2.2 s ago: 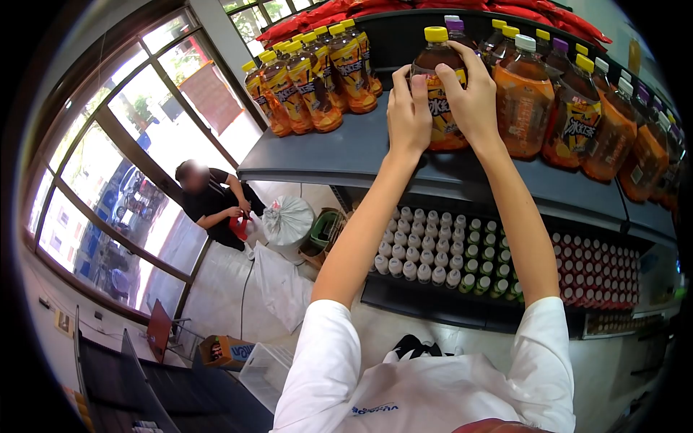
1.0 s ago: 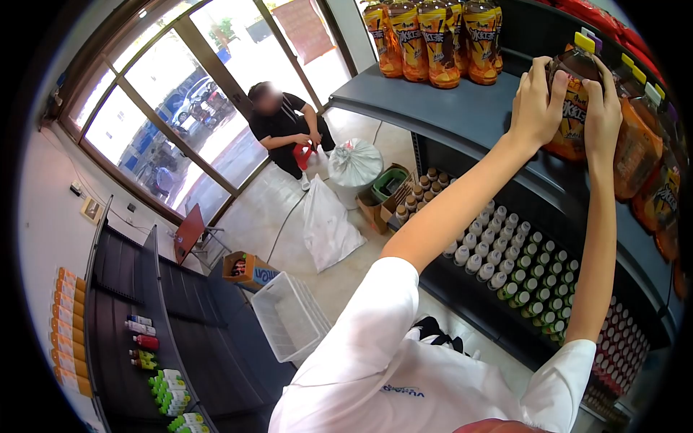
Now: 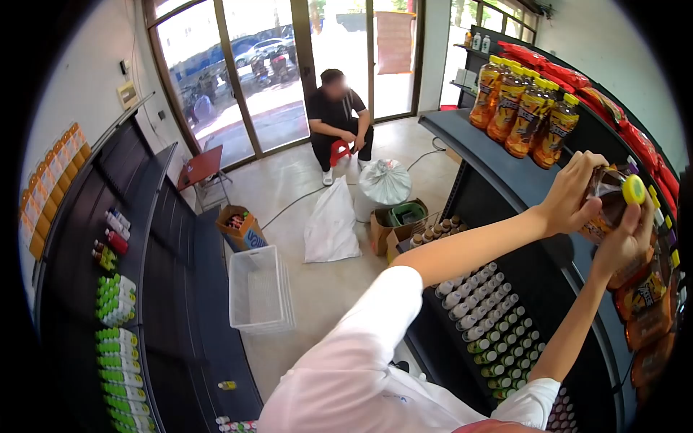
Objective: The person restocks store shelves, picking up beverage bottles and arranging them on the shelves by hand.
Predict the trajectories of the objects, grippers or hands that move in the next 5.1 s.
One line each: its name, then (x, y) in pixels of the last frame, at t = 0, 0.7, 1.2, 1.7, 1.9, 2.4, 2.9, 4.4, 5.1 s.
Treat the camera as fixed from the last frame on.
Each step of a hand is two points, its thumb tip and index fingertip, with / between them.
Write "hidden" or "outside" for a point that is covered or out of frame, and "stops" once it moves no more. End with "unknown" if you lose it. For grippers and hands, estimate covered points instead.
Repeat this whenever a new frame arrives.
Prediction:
large iced tea bottle with yellow cap: (609, 204) (288, 350) (244, 363) (288, 292) (291, 284) (268, 342) (306, 415) outside outside
left hand: (600, 213)/(598, 159) (298, 363)/(277, 339) (260, 373)/(234, 362) (295, 302)/(275, 290) (299, 296)/(279, 284) (284, 342)/(262, 349) (319, 401)/(307, 418) outside outside
right hand: (640, 206)/(635, 179) (268, 339)/(273, 328) (228, 355)/(232, 348) (281, 278)/(284, 281) (284, 267)/(288, 273) (247, 333)/(256, 336) (284, 427)/(285, 419) outside outside

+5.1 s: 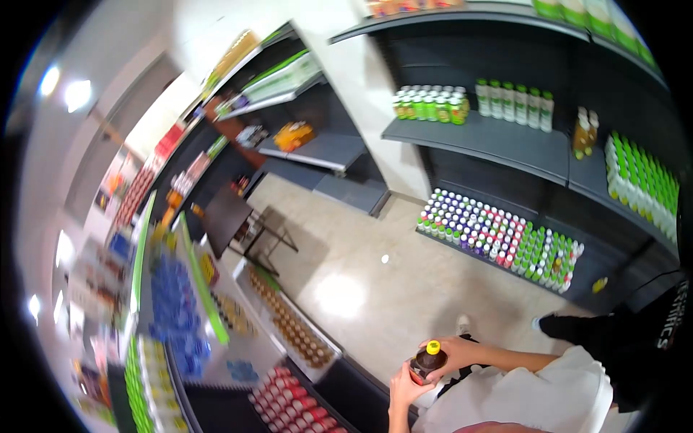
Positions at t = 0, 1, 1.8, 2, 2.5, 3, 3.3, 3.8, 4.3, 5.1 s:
large iced tea bottle with yellow cap: (427, 364) (484, 172) (479, 120) (478, 118) (477, 108) hidden hidden hidden hidden hidden
left hand: (436, 377)/(414, 359) (475, 197)/(485, 172) (480, 137)/(487, 121) (480, 138)/(485, 122) (478, 120)/(479, 104) (511, 150)/(509, 131) (541, 292)/(558, 293) (508, 399)/(509, 411) outside outside
right hand: (429, 373)/(422, 344) (478, 170)/(498, 160) (471, 119)/(490, 110) (471, 117)/(489, 106) (474, 117)/(492, 104) (491, 265)/(498, 267) (482, 329)/(487, 337) (442, 395)/(438, 402) (390, 422)/(379, 424) unknown

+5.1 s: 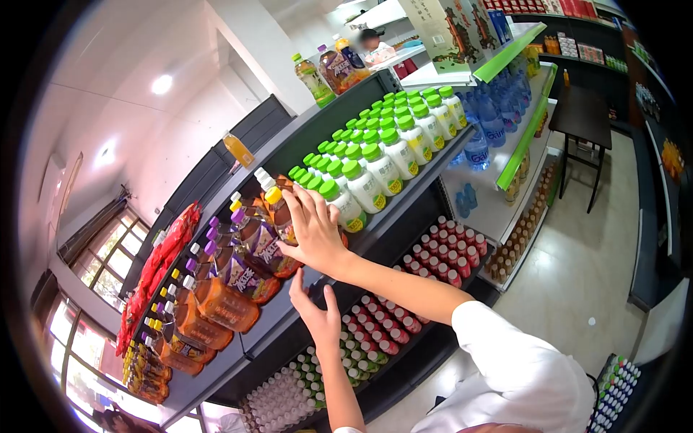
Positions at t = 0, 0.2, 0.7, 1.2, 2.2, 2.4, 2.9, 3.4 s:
large iced tea bottle with yellow cap: (288, 220) (287, 224) (351, 349) outside hidden hidden hidden hidden
left hand: (327, 283)/(300, 268) (328, 264)/(293, 250) (351, 349)/(323, 339) outside unknown
right hand: (279, 242)/(286, 191) (285, 244)/(287, 193) (333, 384)/(310, 356) outside unknown

